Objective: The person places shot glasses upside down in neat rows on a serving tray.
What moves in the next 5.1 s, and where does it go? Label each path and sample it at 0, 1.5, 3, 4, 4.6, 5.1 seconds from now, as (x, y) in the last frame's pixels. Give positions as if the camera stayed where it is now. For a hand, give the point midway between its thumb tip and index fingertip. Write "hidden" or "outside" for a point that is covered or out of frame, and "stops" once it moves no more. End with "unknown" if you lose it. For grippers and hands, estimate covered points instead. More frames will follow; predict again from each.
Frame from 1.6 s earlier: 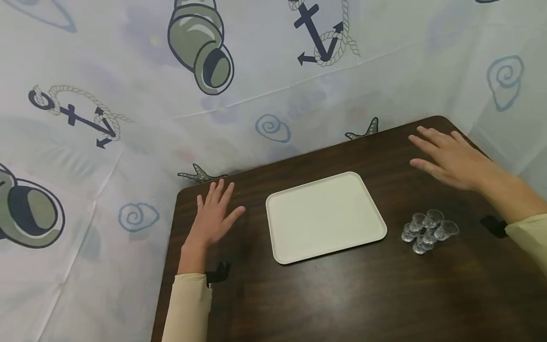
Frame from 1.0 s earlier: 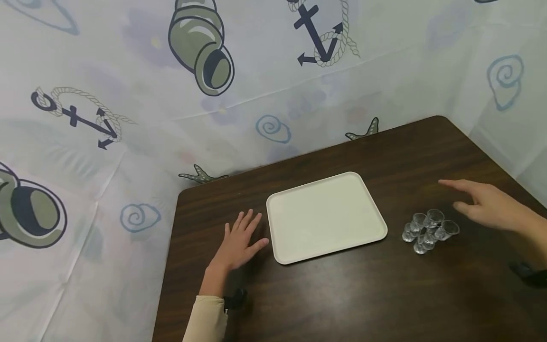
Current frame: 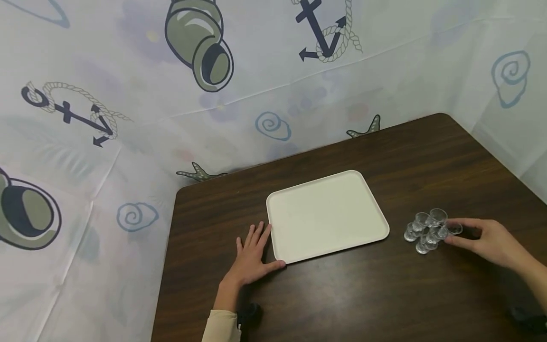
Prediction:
clear shot glass: (450, 229) (376, 177) hidden hidden (351, 184) (351, 184)
right hand: (438, 230) (369, 180) (344, 186) (343, 186) (339, 184) (366, 176)

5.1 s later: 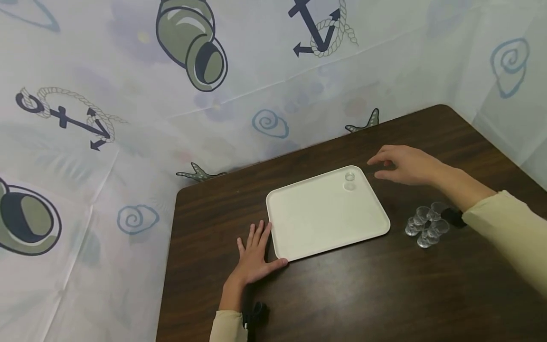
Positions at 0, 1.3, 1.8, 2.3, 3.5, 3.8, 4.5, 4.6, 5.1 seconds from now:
clear shot glass: (436, 211) (436, 211) (438, 207) (440, 179) (366, 186) hidden hidden hidden hidden
right hand: (365, 172) (427, 214) (426, 209) (429, 183) (364, 186) (359, 188) (354, 191) stops

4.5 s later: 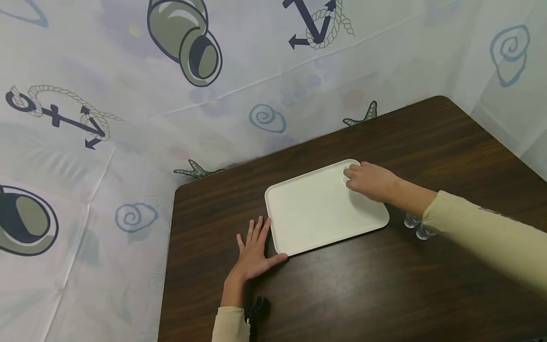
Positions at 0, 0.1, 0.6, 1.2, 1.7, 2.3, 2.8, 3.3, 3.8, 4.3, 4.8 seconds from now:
clear shot glass: (436, 220) (436, 220) (436, 220) (436, 220) (436, 220) (436, 220) (437, 219) (439, 217) (454, 200) (441, 175) (397, 181)
right hand: (352, 186) (351, 186) (353, 184) (375, 177) (421, 183) (437, 220) (428, 221) (428, 219) (443, 203) (434, 178) (390, 185)

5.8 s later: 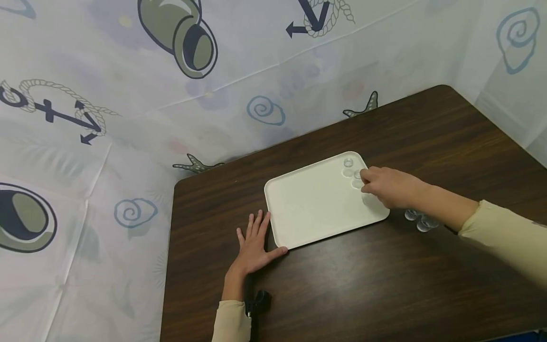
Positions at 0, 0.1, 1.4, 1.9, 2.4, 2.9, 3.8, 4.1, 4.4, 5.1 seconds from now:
clear shot glass: (422, 201) (422, 201) (422, 201) (422, 201) (422, 201) (422, 201) (422, 199) (424, 198) (431, 187) (399, 157)
right hand: (364, 193) (366, 194) (362, 197) (362, 187) (407, 171) (424, 196) (413, 203) (415, 202) (421, 191) (393, 162)

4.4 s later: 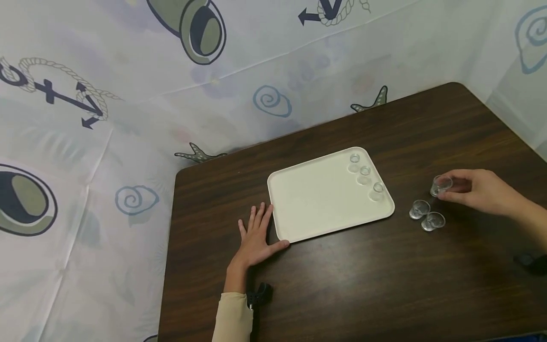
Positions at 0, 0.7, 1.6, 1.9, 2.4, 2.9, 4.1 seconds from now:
clear shot glass: (441, 186) (411, 155) (345, 165) (340, 174) (338, 173) hidden (339, 170)
right hand: (429, 190) (404, 159) (342, 163) (338, 167) (335, 172) (331, 172) (346, 158)

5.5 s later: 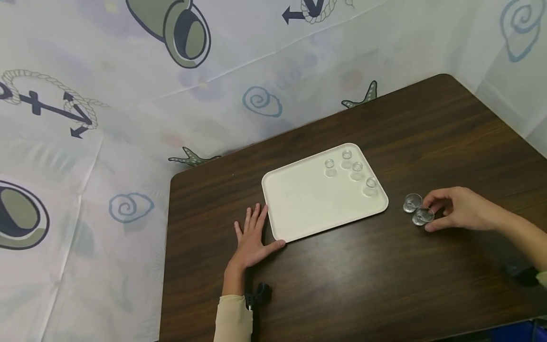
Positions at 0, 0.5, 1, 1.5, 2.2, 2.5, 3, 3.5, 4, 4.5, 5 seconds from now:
clear shot glass: (423, 217) (425, 213) (450, 184) (432, 154) (378, 154) (355, 168) (343, 179) hidden hidden hidden hidden
right hand: (416, 218) (416, 216) (438, 189) (424, 158) (369, 160) (350, 167) (340, 172) (339, 180) (337, 180) (336, 181) (334, 178)

